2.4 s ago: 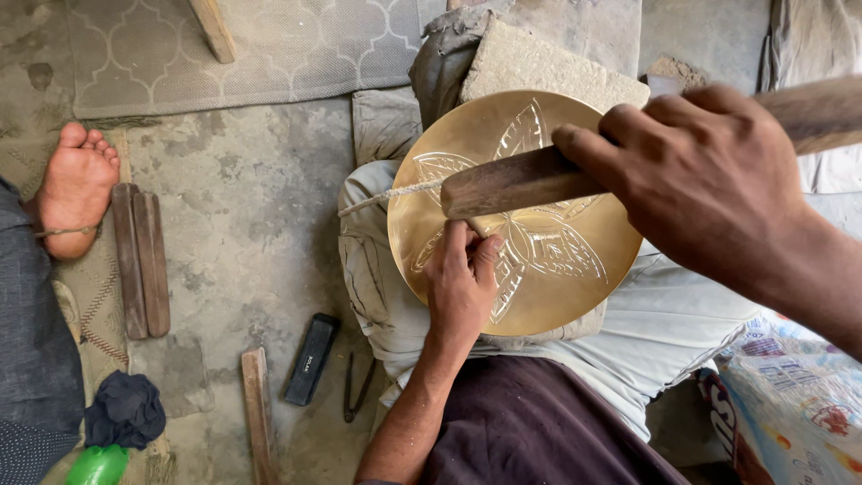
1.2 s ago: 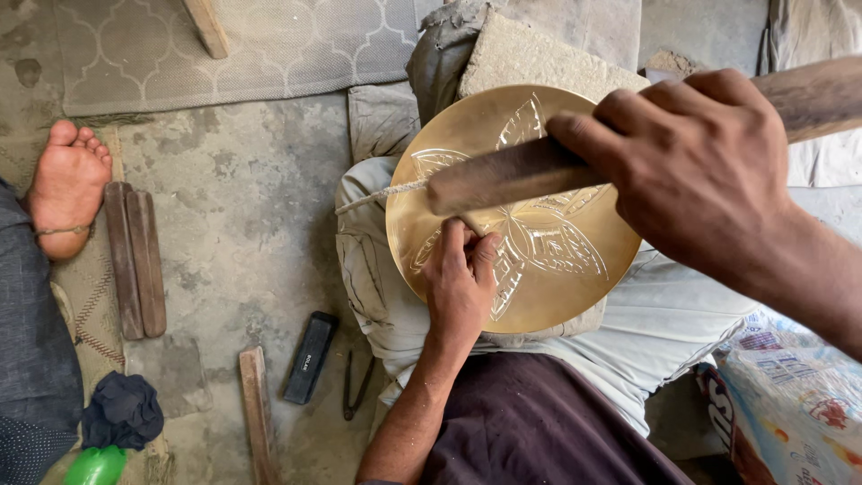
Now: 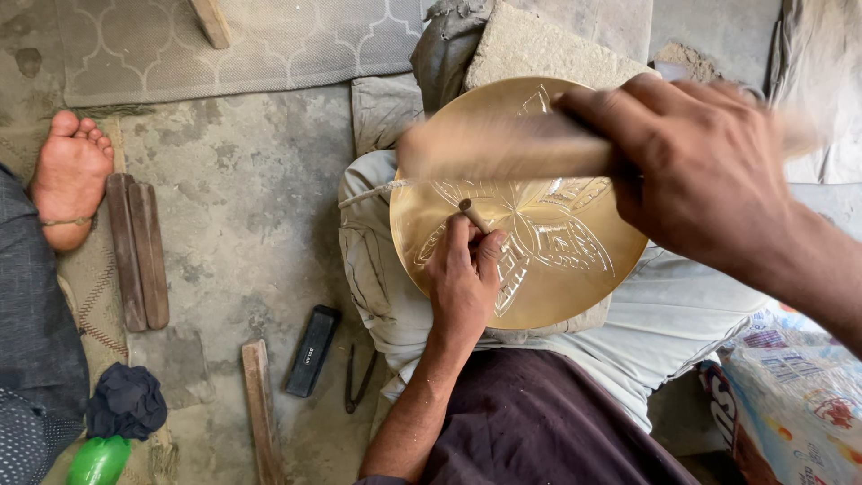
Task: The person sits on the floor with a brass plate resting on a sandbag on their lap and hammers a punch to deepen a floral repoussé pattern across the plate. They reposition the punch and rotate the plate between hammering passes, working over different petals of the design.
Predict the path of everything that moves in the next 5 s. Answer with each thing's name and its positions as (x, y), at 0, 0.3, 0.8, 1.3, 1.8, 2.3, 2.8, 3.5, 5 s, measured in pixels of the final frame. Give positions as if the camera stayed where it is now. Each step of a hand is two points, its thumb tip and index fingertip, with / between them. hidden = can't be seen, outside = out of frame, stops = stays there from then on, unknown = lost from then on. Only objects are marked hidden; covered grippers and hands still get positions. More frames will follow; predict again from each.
flat wooden mallet stick: (613, 141) (596, 114) (628, 140) (648, 134) (656, 143) (650, 142) (617, 148) (577, 141) (646, 147)
right hand: (608, 143)/(580, 88) (613, 153)/(607, 81) (612, 145)/(580, 90) (624, 134)/(579, 110) (606, 133)/(573, 115) (606, 133)/(577, 105) (602, 150)/(571, 122) (601, 148)/(586, 93) (603, 139)/(574, 112)

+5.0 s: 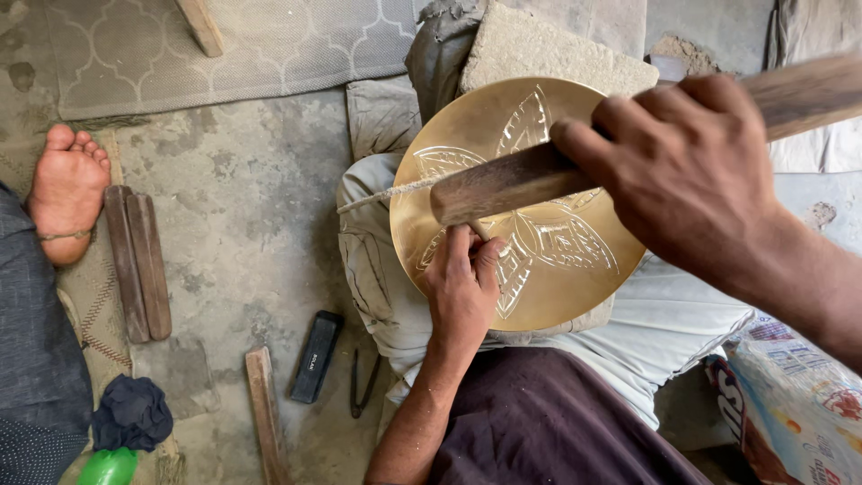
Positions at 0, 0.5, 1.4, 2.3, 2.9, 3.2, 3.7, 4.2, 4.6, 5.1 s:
flat wooden mallet stick: (646, 145) (624, 142) (656, 138) (634, 311) (676, 365) (676, 365) (676, 365) (676, 365) (718, 352) (775, 334)
small metal punch: (480, 230) (475, 226) (474, 234) (348, 220) (347, 176) outside (498, 17) (414, 208) (402, 266) (438, 245)
brass plate with floral pattern: (517, 205) (517, 205) (517, 205) (517, 205) (528, 210) (523, 211) (537, 215) (538, 202) stops
left hand: (498, 236)/(479, 230) (499, 237)/(479, 231) (496, 240)/(475, 223) (370, 223)/(343, 196) (377, 181)/(360, 167) outside (514, 11)/outside (438, 211)/(431, 204) (429, 276)/(416, 269) (466, 259)/(446, 246)
right hand: (601, 136)/(572, 110) (602, 143)/(575, 115) (622, 138)/(582, 119) (635, 303)/(639, 290) (620, 127)/(626, 139) (614, 178)/(604, 194) (616, 180)/(607, 195) (628, 242)/(610, 245) (568, 271)/(591, 232) (645, 280)/(662, 271)

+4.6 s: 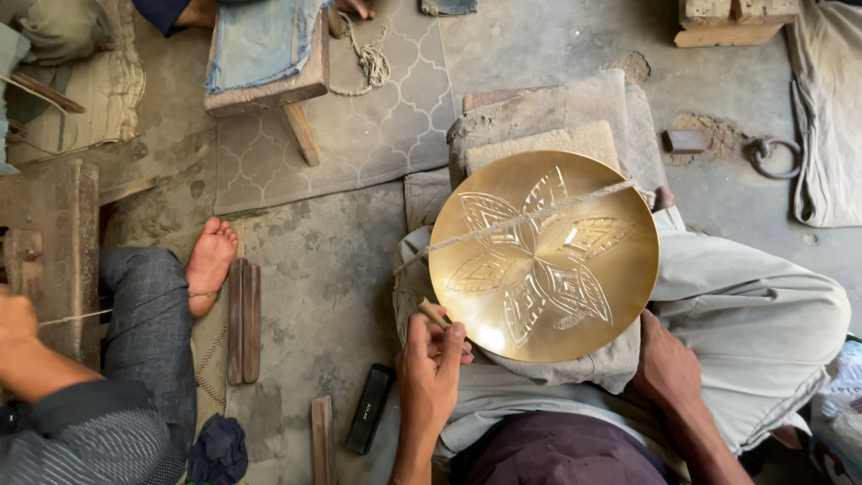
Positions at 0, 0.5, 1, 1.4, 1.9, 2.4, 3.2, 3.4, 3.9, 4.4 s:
flat wooden mallet stick: (701, 381) (755, 363) (769, 313) (746, 295) (718, 287) (707, 295) (734, 280) (726, 280) (753, 249) (713, 273)
small metal punch: (436, 317) (465, 296) (549, 277) (565, 287) (560, 296) (559, 298) (570, 292) stops
left hand: (459, 325)/(450, 320) (489, 308)/(474, 298) (552, 296)/(555, 261) (543, 296)/(573, 273) (544, 305)/(572, 282) (549, 307)/(577, 281) (559, 309)/(583, 282) (558, 309)/(579, 284) (549, 304)/(579, 284) (550, 304)/(571, 284)
right hand: (610, 330)/(633, 292) (692, 339)/(720, 333) (696, 382)/(731, 343) (685, 363)/(726, 326) (696, 359)/(699, 315) (700, 359)/(699, 323) (689, 356)/(714, 314) (675, 358)/(697, 318) (683, 354)/(712, 313) (701, 362)/(707, 314)

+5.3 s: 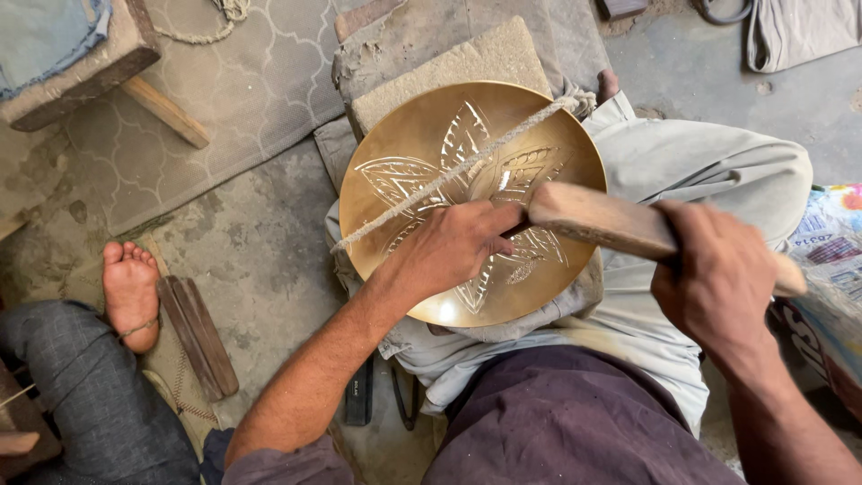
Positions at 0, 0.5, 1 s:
flat wooden mallet stick: (664, 236) (670, 226) (702, 205)
right hand: (668, 244)/(661, 208) (670, 249)/(682, 199) (650, 257)/(673, 209)

